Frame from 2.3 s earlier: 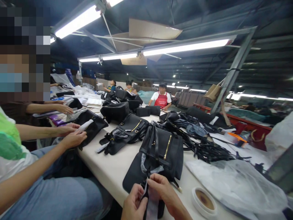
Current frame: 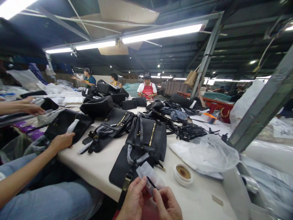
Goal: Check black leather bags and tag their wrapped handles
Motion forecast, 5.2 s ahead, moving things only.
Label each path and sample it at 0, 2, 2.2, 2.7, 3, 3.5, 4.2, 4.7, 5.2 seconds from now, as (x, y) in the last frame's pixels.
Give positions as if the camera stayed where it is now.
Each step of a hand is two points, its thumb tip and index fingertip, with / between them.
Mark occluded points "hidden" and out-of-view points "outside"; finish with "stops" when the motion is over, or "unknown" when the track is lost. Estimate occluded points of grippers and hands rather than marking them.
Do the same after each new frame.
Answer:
large white tissue wrapper: (150, 178) (138, 192) (136, 193) (135, 189) (134, 191) (132, 190) (131, 189) (130, 188) (133, 185)
left hand: (147, 177)/(149, 178) (140, 181)/(141, 185) (140, 183)/(141, 189) (135, 181)/(139, 193) (133, 181)/(139, 192) (132, 182)/(138, 192) (130, 182)/(132, 183) (132, 180)/(132, 184) (134, 181)/(134, 186)

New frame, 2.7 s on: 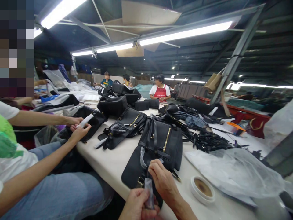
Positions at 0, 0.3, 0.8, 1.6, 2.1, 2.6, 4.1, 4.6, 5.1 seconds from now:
large white tissue wrapper: (149, 193) (149, 196) (147, 194) (145, 192) (144, 191) (147, 189) hidden hidden (147, 188)
left hand: (150, 185)/(152, 198) (148, 185)/(152, 197) (148, 185)/(151, 198) (145, 185)/(145, 186) (147, 184)/(145, 187) (149, 185)/(147, 190) unknown
right hand: (153, 170)/(149, 176) (151, 182)/(146, 188) (150, 181)/(151, 182) (148, 181)/(150, 179) (146, 183)/(150, 180) (154, 185)/(156, 174) outside outside (181, 208)/outside

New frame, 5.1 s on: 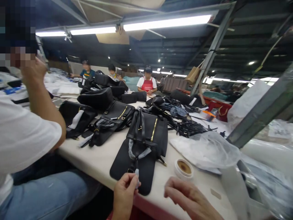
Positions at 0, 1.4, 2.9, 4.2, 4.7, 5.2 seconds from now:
black leather backpack with gold zippers: (144, 139) (144, 139) (144, 139) (144, 139) (146, 138) (138, 131)
large white tissue wrapper: (137, 178) (138, 182) (137, 180) (136, 186) (136, 181) (122, 117)
left hand: (141, 175)/(140, 180) (139, 177)/(139, 181) (137, 179)/(138, 178) (135, 182)/(137, 185) unknown
right hand: (169, 192)/(171, 206) (142, 181)/(145, 186) (137, 174)/(140, 184) (133, 174)/(139, 184) (125, 161)/(124, 148) (165, 78)/(143, 79)

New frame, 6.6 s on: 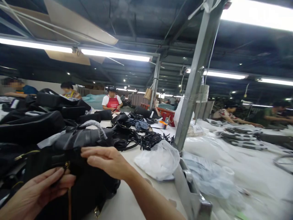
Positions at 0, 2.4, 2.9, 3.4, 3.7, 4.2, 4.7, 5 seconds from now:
black leather backpack with gold zippers: (76, 174) (73, 176) (71, 178) (70, 179) (72, 178) (62, 185) (44, 202) (44, 202)
small translucent tissue wrapper: hidden hidden hidden hidden hidden (144, 161) (75, 195) (65, 194)
left hand: (67, 158)/(73, 165) (73, 169)/(73, 167) (74, 168)/(74, 166) (74, 168)/(75, 167) (74, 169)/(74, 167) (72, 168)/(75, 169) (69, 171)/(68, 179) (66, 177)/(64, 188)
right hand: (88, 160)/(82, 153) (164, 158)/(165, 156) (164, 165)/(165, 162) (164, 164)/(165, 162) (168, 167)/(165, 157) (145, 164)/(142, 160) (81, 186)/(82, 192) (73, 178)/(71, 189)

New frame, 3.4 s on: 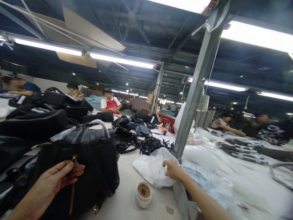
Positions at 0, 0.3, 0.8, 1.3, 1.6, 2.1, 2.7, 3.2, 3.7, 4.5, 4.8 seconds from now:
black leather backpack with gold zippers: (77, 174) (78, 173) (71, 178) (56, 192) stops
small translucent tissue wrapper: hidden hidden (144, 164) (78, 192) (68, 189) (64, 196) (68, 196) (61, 198) (58, 198) (57, 205) (56, 205)
left hand: (78, 166)/(78, 165) (78, 166)/(77, 164) (77, 165)/(78, 167) (74, 168)/(71, 175) (72, 173)/(68, 184) (70, 179)/(65, 194) (71, 180)/(75, 196) (65, 184)/(69, 194) (63, 186)/(66, 197) (64, 189)/(64, 200) (63, 189)/(60, 204)
right hand: (162, 169)/(163, 167) (166, 173)/(163, 163) (144, 166)/(142, 163) (83, 183)/(83, 190) (76, 175)/(74, 186) (70, 179)/(69, 190) (64, 183)/(67, 186) (66, 184)/(68, 187) (68, 182)/(69, 192) (64, 187)/(67, 202) (57, 189)/(61, 201)

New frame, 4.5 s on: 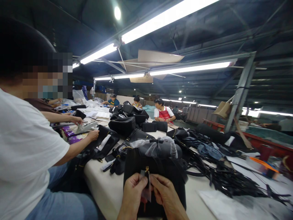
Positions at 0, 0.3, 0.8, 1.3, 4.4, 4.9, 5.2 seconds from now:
small translucent tissue wrapper: (146, 185) (146, 184) (143, 178) (147, 178) stops
left hand: (150, 175)/(148, 184) (149, 175)/(146, 185) (150, 178)/(147, 186) (145, 178)/(148, 182) (152, 173)/(149, 178) (149, 178)/(145, 174) (147, 182)/(148, 173)
right hand: (150, 174)/(149, 187) (147, 173)/(147, 183) stops

